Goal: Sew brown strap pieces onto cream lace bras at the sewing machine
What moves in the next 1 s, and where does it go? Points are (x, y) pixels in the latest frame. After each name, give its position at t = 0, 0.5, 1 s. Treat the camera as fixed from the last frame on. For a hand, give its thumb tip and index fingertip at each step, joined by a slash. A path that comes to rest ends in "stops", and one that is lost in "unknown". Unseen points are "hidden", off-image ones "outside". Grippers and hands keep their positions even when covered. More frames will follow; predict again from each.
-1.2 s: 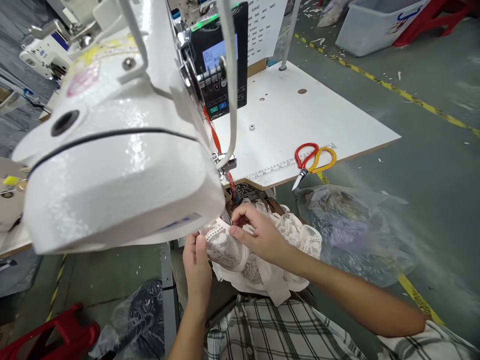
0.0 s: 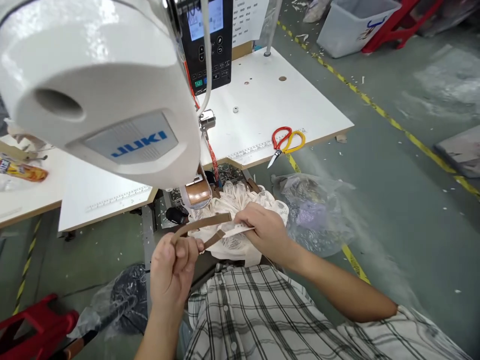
cream lace bra: (235, 242) (229, 258) (220, 288)
brown strap piece: (201, 225) (181, 276) (181, 225)
left hand: (171, 240)/(184, 254) (163, 299)/(176, 316) (187, 315)/(178, 241)
right hand: (244, 222)/(235, 227) (232, 238)/(224, 245) (219, 256)/(209, 252)

